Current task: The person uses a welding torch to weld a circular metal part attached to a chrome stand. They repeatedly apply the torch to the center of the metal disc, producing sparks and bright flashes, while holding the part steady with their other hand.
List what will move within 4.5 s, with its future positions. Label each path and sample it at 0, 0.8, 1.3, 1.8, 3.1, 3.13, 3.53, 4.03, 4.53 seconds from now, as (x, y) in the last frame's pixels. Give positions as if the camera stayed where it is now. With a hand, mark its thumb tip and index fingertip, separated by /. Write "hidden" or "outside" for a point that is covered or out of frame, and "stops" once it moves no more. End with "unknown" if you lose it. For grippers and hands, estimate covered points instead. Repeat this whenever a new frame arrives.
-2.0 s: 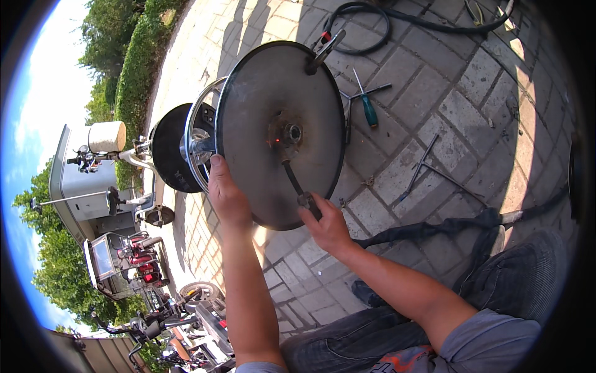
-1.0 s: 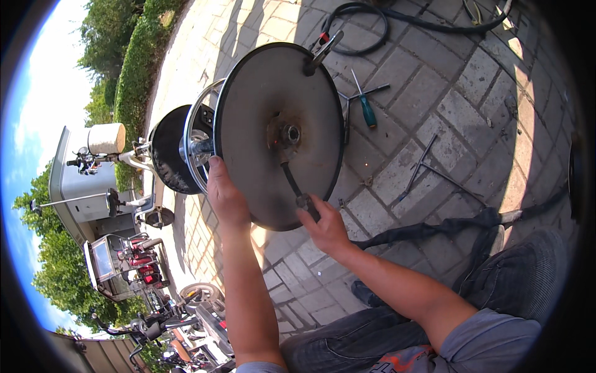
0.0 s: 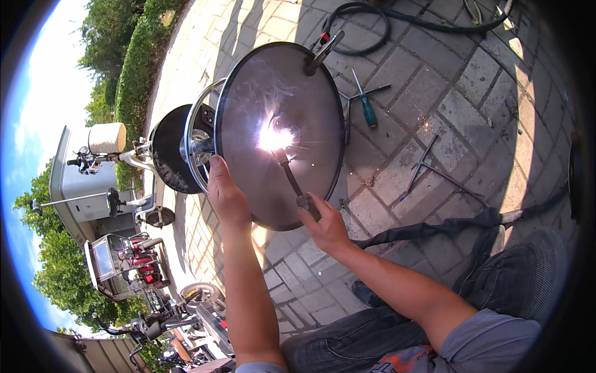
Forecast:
black welding torch: (304, 200) (304, 200) (306, 198) (315, 226) (428, 85) (429, 81) (402, 77) (409, 115) (263, 115)
chrome bar stool with round base and black seat: (255, 140) (256, 138) (258, 137) (254, 129) (254, 129) (254, 129) (254, 129) (254, 129) (156, 198)
left hand: (212, 157)/(235, 146) (210, 156)/(235, 145) (213, 155)/(237, 143) (194, 251)/(197, 227) (118, 57)/(161, 43) (103, 67)/(143, 54) (159, 98)/(184, 80) (145, 198)/(149, 184) (152, 197)/(153, 193)
right hand: (299, 212)/(305, 197) (299, 211)/(307, 196) (301, 208)/(306, 195) (305, 236)/(311, 224) (421, 62)/(411, 72) (421, 55)/(411, 65) (388, 59)/(392, 60) (377, 109)/(387, 111) (207, 144)/(220, 135)

